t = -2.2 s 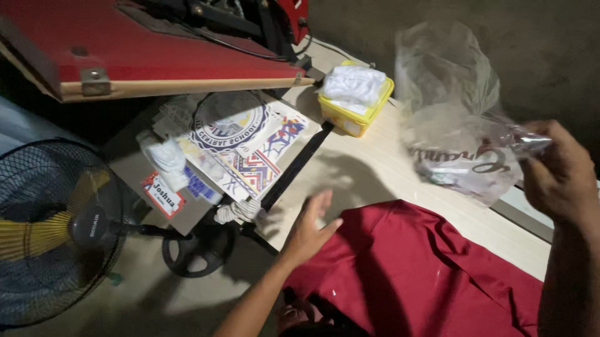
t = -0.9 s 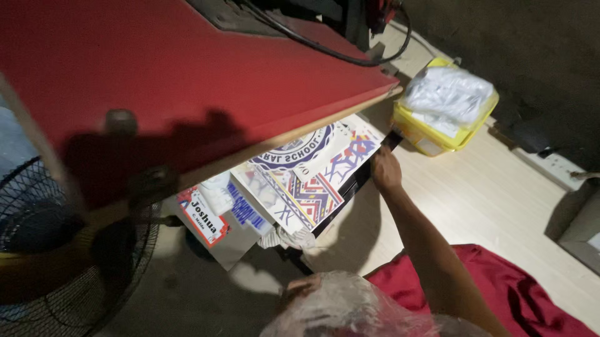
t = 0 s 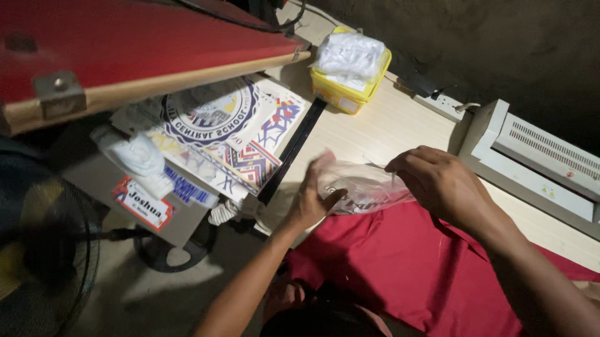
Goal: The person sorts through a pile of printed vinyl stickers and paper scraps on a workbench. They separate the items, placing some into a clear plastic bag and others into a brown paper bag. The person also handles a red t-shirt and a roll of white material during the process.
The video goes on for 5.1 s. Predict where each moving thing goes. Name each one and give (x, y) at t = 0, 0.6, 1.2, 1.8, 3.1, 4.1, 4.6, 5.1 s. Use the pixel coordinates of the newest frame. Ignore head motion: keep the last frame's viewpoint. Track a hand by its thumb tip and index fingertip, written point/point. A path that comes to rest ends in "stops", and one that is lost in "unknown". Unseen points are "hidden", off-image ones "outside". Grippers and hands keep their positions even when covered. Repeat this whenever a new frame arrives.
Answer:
clear plastic bag with printed lettering: (361, 190) (359, 196) (369, 187) (384, 154) (420, 77) (481, 92) stops
brown paper bag: (591, 292) (591, 292) (591, 292) (591, 292) outside outside outside outside
thin paper scrap: (387, 132) (375, 154) hidden hidden hidden hidden hidden hidden
left hand: (342, 194)/(326, 159) (339, 190)/(339, 183) (332, 202)/(339, 187) (387, 92)/(378, 92) (400, 72)/(390, 39) (540, 193)/(591, 140) (544, 281)/(538, 262) outside
right hand: (400, 174)/(393, 168) (392, 155)/(385, 148) (436, 160)/(433, 136) (420, 258)/(417, 248) outside outside outside outside

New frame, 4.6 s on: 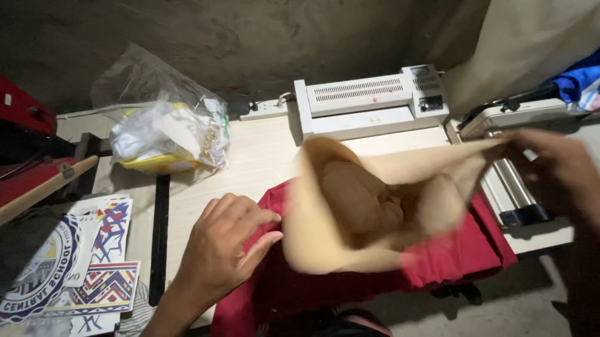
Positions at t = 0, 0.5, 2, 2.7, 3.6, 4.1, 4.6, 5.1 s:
brown paper bag: (380, 206) (427, 175) (426, 200) (414, 203) (416, 183) (319, 110) (237, 81) (247, 94)
left hand: (273, 233)/(267, 220) (370, 185)/(395, 133) (335, 262)/(343, 245) (356, 251)/(332, 173) (326, 183)/(328, 171) (199, 81)/(196, 76) (135, 62)/(121, 69) (218, 149)/(196, 138)
right hand: (493, 148)/(487, 137) (487, 217)/(491, 176) (494, 171)/(476, 157) (501, 239)/(495, 220) (491, 221)/(489, 206) (396, 78)/(397, 65) (295, 62)/(296, 52) (293, 160)/(300, 142)

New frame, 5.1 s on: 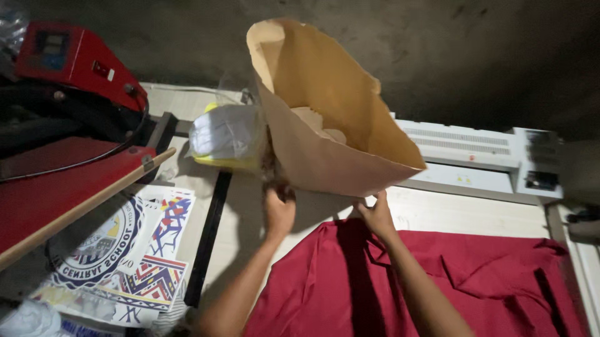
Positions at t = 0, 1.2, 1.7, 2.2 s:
brown paper bag: (328, 122) (314, 122) stops
red t-shirt: (417, 286) (417, 286) outside outside
left hand: (292, 187)/(274, 171) (300, 298)/(291, 275) (269, 290)/(267, 283) outside
right hand: (358, 204)/(371, 187) (483, 297)/(485, 267) (528, 318)/(529, 292) unknown

